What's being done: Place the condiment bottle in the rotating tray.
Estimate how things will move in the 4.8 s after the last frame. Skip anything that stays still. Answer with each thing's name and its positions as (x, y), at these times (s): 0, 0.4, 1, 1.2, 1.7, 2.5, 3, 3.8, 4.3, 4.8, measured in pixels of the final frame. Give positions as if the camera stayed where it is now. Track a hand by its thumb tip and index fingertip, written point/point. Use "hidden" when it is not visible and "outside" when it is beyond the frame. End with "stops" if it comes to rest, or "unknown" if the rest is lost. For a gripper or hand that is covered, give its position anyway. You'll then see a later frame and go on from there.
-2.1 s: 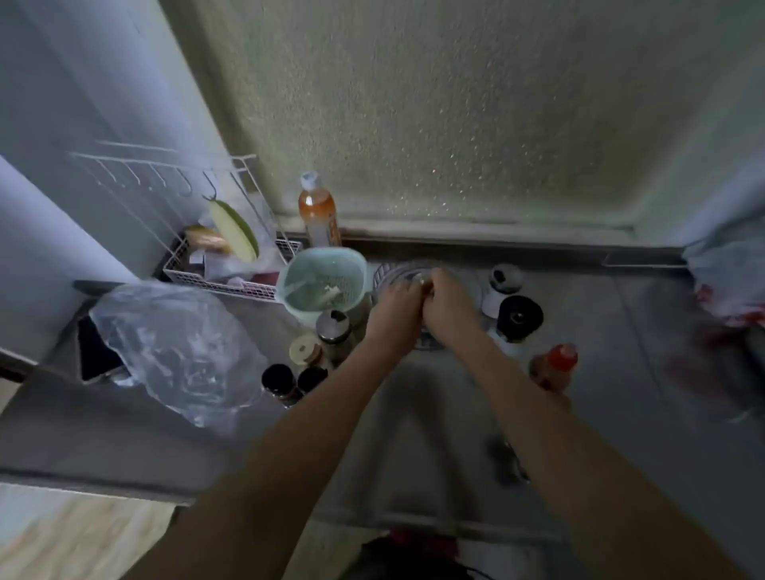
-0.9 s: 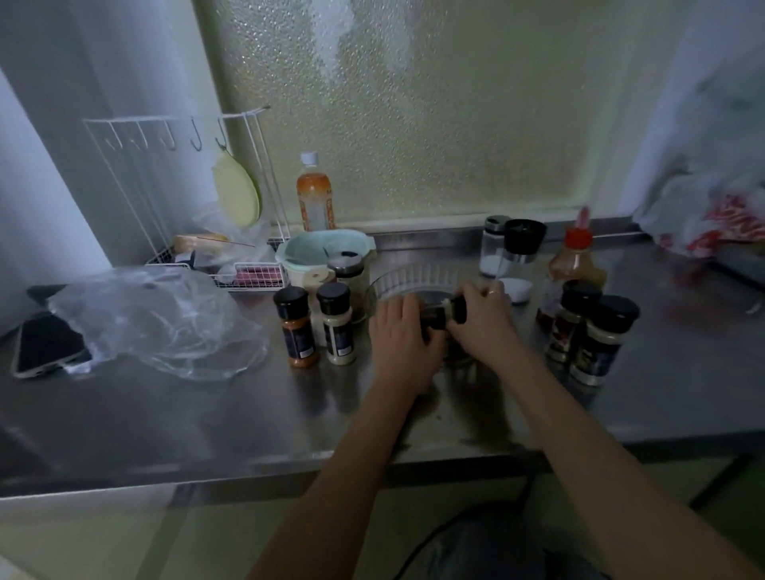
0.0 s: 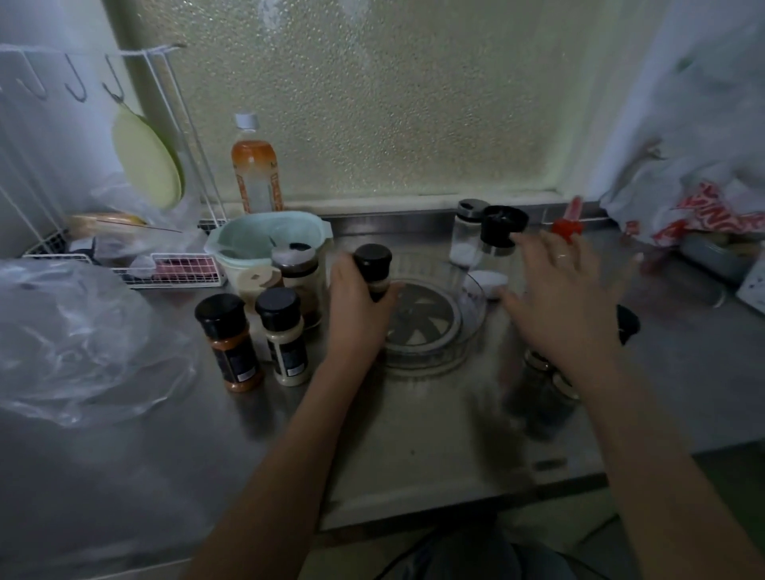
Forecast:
black-capped white spice jar: (285, 336) (285, 336) (298, 323) (348, 306) (377, 302) (407, 233) stops
black-capped beige spice jar: (580, 371) (580, 371) (595, 357) (550, 322) (420, 315) (351, 264) stops
black-capped brown spice jar: (540, 356) (540, 356) (540, 356) (540, 356) (540, 356) (545, 315) (457, 288) (418, 306) stops
black-capped orange spice jar: (231, 343) (231, 343) (231, 343) (231, 343) (231, 343) (193, 330) (210, 320) (263, 285) (360, 299) (370, 288)
left hand: (397, 282)/(369, 264) (375, 285)/(352, 259) (316, 313)/(274, 280) (364, 294)/(320, 256) (387, 303)/(362, 251) (272, 324)/(238, 314) (231, 337)/(159, 313) (316, 288)/(236, 263) (381, 304)/(329, 266) (387, 306)/(356, 280)
right hand: (498, 286)/(516, 238) (537, 298)/(561, 258) (550, 347)/(631, 320) (481, 307)/(543, 280) (397, 321)/(417, 304) (509, 315)/(559, 313) (428, 290)/(448, 276) (418, 320)/(422, 345) (380, 373)/(366, 366) (557, 297)/(606, 283)

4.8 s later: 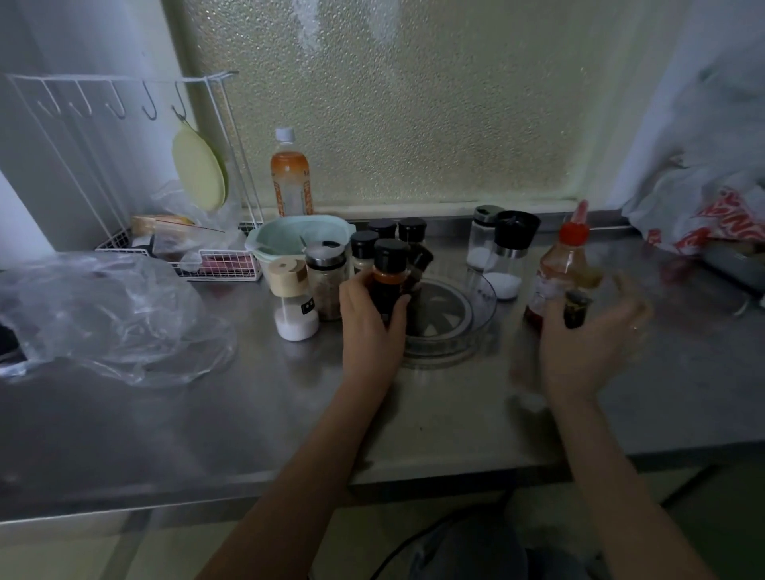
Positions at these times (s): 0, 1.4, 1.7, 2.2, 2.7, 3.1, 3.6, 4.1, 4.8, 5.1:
black-capped brown spice jar: (414, 270) (414, 270) (435, 280) (460, 291) (459, 280) (460, 272) stops
black-capped orange spice jar: (387, 281) (372, 239) stops
small yellow-capped bottle: (577, 305) (390, 289) stops
red-capped chili sauce bottle: (558, 273) (544, 254) (455, 287) (428, 280) stops
beige-lidded salt dispenser: (292, 299) (292, 299) (292, 299) (292, 299) (289, 287) (281, 272) (356, 222) (375, 236) (381, 253) (438, 207)
black-topped glass salt grinder: (509, 254) (509, 254) (509, 254) (509, 254) (509, 254) (509, 254) (503, 244) (533, 234) (476, 262) (408, 292)
left hand: (402, 297)/(375, 274) (445, 327)/(418, 335) (417, 308)/(399, 290) (417, 303)/(380, 264) (323, 305)/(255, 290) (315, 278)/(272, 269) (376, 247)/(347, 222) (387, 260)/(353, 240) (388, 276)/(370, 250) (357, 260)/(357, 281)
right hand: (561, 294)/(610, 282) (516, 265)/(558, 247) (434, 296)/(462, 268) (444, 310)/(442, 283) (456, 267)/(460, 238) (515, 248)/(565, 225) (489, 260)/(513, 259) (506, 247)/(536, 243) (476, 248)/(465, 250) (504, 252)/(492, 271)

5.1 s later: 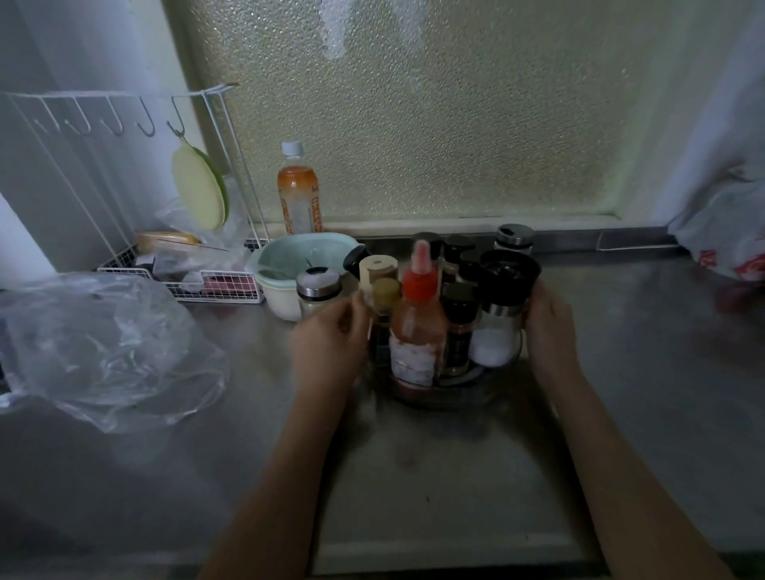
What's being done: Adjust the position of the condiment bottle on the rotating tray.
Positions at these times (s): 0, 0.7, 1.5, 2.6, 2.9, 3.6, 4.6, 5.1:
black-capped orange spice jar: (357, 263) (357, 263) (357, 263) (485, 261) (490, 258) hidden (438, 346) (438, 346)
black-topped glass salt grinder: (500, 309) (500, 309) (500, 309) (500, 309) (500, 309) (398, 314) (334, 298) (323, 294)
steel-lidded shaker of brown spice: (318, 294) (307, 289) (369, 292) (371, 298) (370, 296) (388, 258) stops
steel-lidded shaker of white powder: (513, 242) (511, 247) (526, 191) (455, 281) stops
left hand: (360, 293)/(362, 313) (338, 285)/(296, 273) (388, 287)/(365, 268) (388, 317)/(363, 271) (382, 316)/(358, 281) (416, 325)/(389, 305) (349, 298)/(330, 292) (338, 291)/(318, 290)
right hand: (531, 282)/(517, 304) (506, 257)/(534, 229) (521, 163)/(541, 139) (478, 248)/(477, 254) (474, 263)/(467, 254) (476, 263)/(490, 263) (491, 380)/(503, 333) (468, 265)/(456, 240)

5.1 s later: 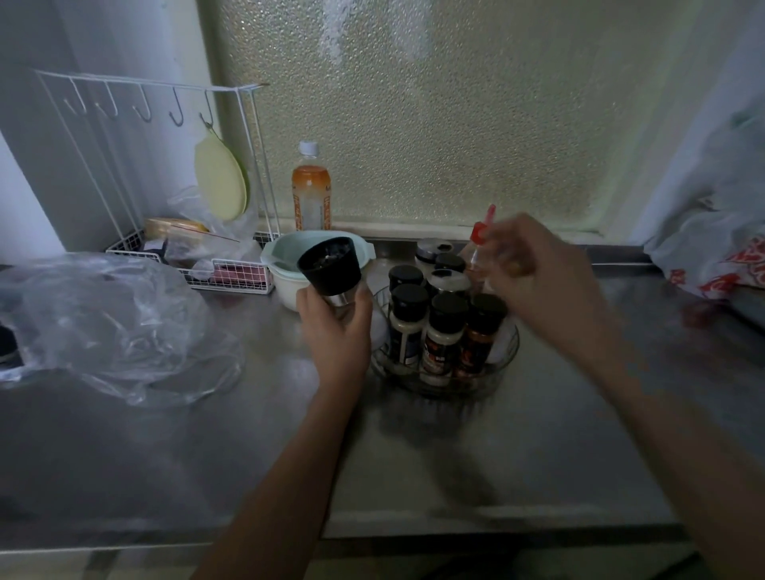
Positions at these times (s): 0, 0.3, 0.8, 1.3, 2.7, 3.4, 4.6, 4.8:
black-topped glass salt grinder: (338, 287) (344, 285) (348, 286) (339, 287) (344, 277) stops
steel-lidded shaker of white powder: (447, 285) (443, 282) (453, 274) (405, 217) (409, 276) hidden (394, 268) (388, 269)
left hand: (360, 283)/(337, 282) (370, 288)/(347, 282) (375, 291)/(347, 287) (367, 292)/(338, 287) (366, 286)/(337, 276) (377, 285)/(347, 280) (372, 287)/(345, 283) (371, 283)/(342, 285)
right hand: (484, 266)/(475, 243) (450, 298)/(434, 268) (448, 290)/(440, 260) (394, 203)/(391, 173) (388, 274)/(386, 273) (453, 292)/(439, 297) (406, 271)/(381, 247) (386, 270)/(386, 264)

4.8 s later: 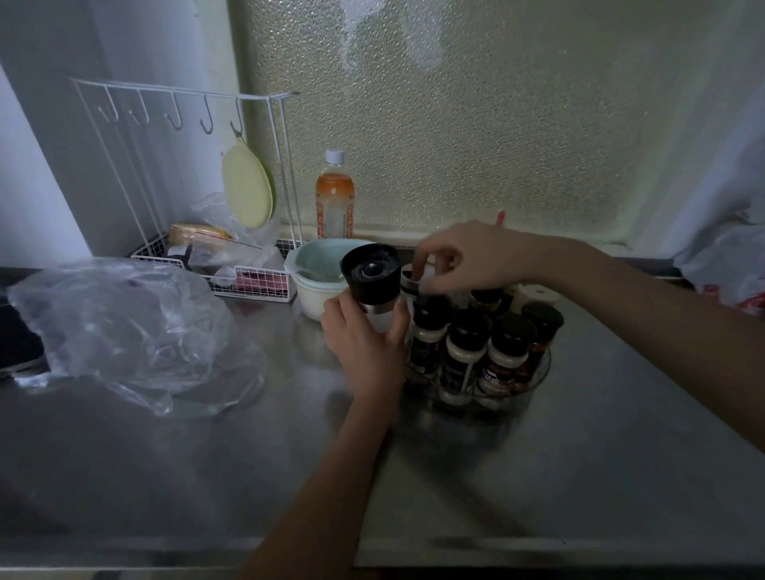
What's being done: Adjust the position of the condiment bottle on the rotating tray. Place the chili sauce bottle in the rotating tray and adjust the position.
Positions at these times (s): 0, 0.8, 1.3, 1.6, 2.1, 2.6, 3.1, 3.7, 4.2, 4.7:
red-capped chili sauce bottle: (500, 221) (500, 221) (500, 221) (500, 221) (500, 221) (610, 202) (449, 216) (353, 304) (352, 309) (345, 311)
beige-lidded salt dispenser: (538, 297) (538, 297) (538, 297) (538, 297) (538, 297) (538, 297) (538, 297) (543, 327) (591, 255) (577, 265)
black-topped glass salt grinder: (375, 291) (415, 288) (418, 300) (431, 300) (430, 296) (476, 282) stops
steel-lidded shaker of white powder: (416, 281) (461, 274) (492, 268) stops
left hand: (400, 296)/(368, 296) (429, 299)/(400, 281) (422, 307)/(409, 284) (441, 326)/(414, 292) (434, 330)/(421, 290) (445, 295)/(414, 254) (458, 237)/(404, 227) (370, 296)/(346, 294) (364, 301)/(354, 304) (355, 304)/(344, 308)
right hand: (416, 283)/(415, 276) (496, 250)/(493, 252) (538, 385)/(535, 389) (588, 307)/(584, 311) (546, 272)/(544, 258) (541, 183)/(557, 158) (543, 283)/(553, 275) (532, 340)/(526, 301) (576, 229)/(602, 208) (574, 238)/(582, 221)

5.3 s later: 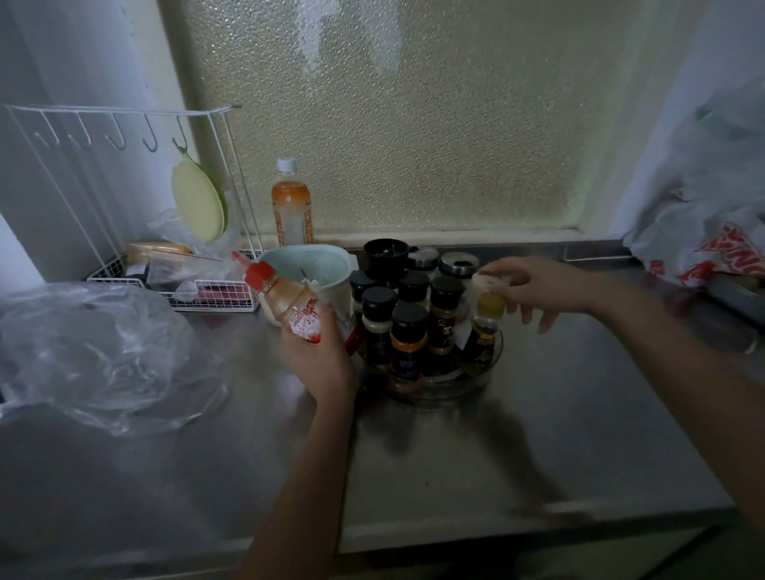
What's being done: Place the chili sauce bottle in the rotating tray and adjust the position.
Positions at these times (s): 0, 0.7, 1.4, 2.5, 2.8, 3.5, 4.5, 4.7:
black-capped white spice jar: (362, 292) (368, 302) (374, 313) (418, 342) stops
black-capped orange spice jar: (408, 344) (408, 344) (408, 344) (487, 348) (490, 339) (463, 319) (447, 318) (447, 318)
red-capped chili sauce bottle: (299, 311) (380, 298) (566, 317) (562, 356) (569, 362) (556, 354) (520, 316) (563, 327)
beige-lidded salt dispenser: (478, 301) (493, 293) stops
left hand: (321, 302)/(308, 305) (408, 324)/(351, 289) (411, 343)/(388, 324) (490, 368)/(490, 341) (503, 355)/(485, 319) (478, 337)/(481, 290) (399, 347)/(383, 341) (394, 345)/(391, 350)
right hand: (487, 286)/(475, 271) (368, 295)/(369, 260) (580, 287)/(567, 274) (579, 328)/(576, 319) (585, 337)/(581, 325) (573, 329)/(568, 324) (522, 283)/(537, 271) (583, 299)/(592, 290)

